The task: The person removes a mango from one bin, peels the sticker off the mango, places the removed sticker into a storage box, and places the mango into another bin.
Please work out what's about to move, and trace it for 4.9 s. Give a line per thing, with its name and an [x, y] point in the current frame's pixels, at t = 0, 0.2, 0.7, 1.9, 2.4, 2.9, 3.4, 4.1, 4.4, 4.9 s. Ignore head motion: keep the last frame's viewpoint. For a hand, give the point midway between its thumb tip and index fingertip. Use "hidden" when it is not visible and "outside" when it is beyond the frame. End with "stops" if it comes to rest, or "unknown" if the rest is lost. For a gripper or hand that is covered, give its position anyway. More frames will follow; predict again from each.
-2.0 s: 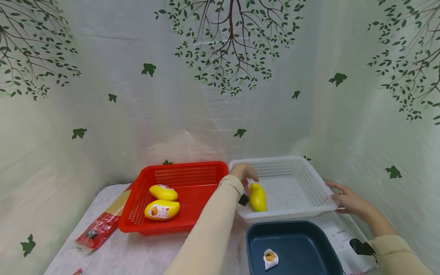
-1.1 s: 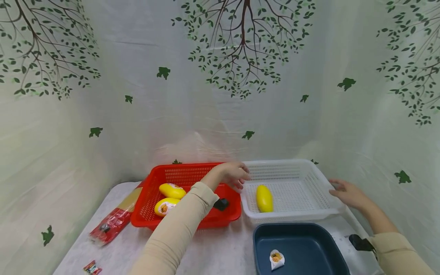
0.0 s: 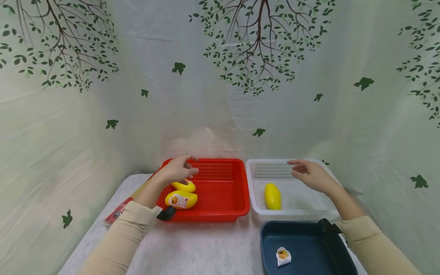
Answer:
left hand: [193, 167] [180, 168] [158, 176] [146, 195] stops
right hand: [282, 169] [269, 168] [236, 172] [182, 185] [172, 192] [172, 194] [174, 201] [178, 200] stops

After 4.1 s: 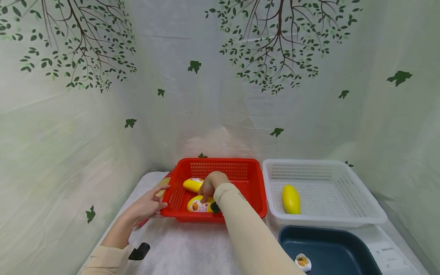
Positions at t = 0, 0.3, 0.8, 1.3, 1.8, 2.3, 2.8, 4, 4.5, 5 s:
large yellow mango: [201, 205] [204, 204] [203, 202] [204, 198] [205, 193] [210, 193] [218, 202] [228, 251] [226, 262] [229, 261]
white printed fruit sticker: [199, 206] [201, 206] [199, 203] [199, 198] [198, 193] [204, 193] [212, 201] [222, 250] [219, 261] [224, 259]
right hand: [193, 199] [196, 197] [194, 196] [195, 192] [197, 189] [205, 188] [214, 196] [221, 241] [220, 252] [224, 251]

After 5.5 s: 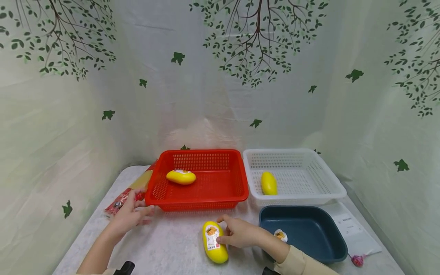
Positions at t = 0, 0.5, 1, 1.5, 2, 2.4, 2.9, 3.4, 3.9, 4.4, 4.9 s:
left hand: [145, 198] [151, 214] [179, 223] [199, 226] [205, 226] stops

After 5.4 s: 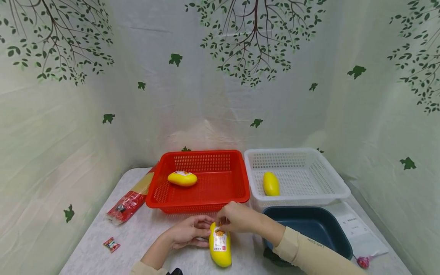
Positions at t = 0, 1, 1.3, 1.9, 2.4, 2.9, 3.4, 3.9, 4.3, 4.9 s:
right hand: [211, 230] [212, 229] [213, 229] [212, 231] [212, 232] [214, 231] [215, 232] [215, 237] stops

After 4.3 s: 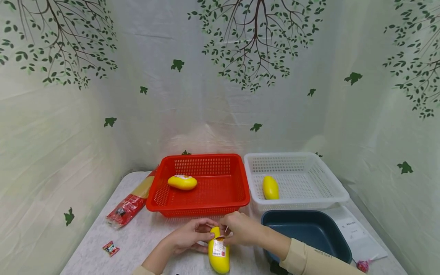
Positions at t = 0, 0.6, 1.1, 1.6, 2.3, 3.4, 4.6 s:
right hand: [216, 241] [213, 240] [211, 240] [210, 242] [214, 248] [221, 251] [224, 249]

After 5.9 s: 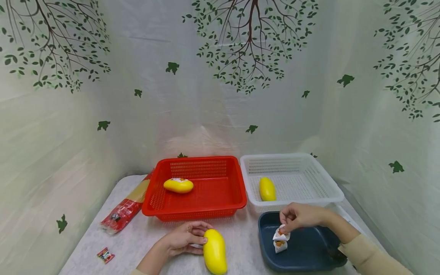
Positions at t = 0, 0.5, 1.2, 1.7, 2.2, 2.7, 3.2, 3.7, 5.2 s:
large yellow mango: [214, 252] [215, 249] [215, 250] [216, 251] [216, 250] [216, 250] [216, 249] [215, 246] [220, 225]
white printed fruit sticker: [282, 233] [297, 238] [298, 241] stops
left hand: [204, 233] [204, 232] [204, 232] [204, 233] [204, 233] [206, 233] [208, 231] [207, 228] [215, 208]
right hand: [278, 229] [288, 232] [291, 237] [293, 238] [293, 239] [293, 238] [290, 225] [301, 195] [325, 178]

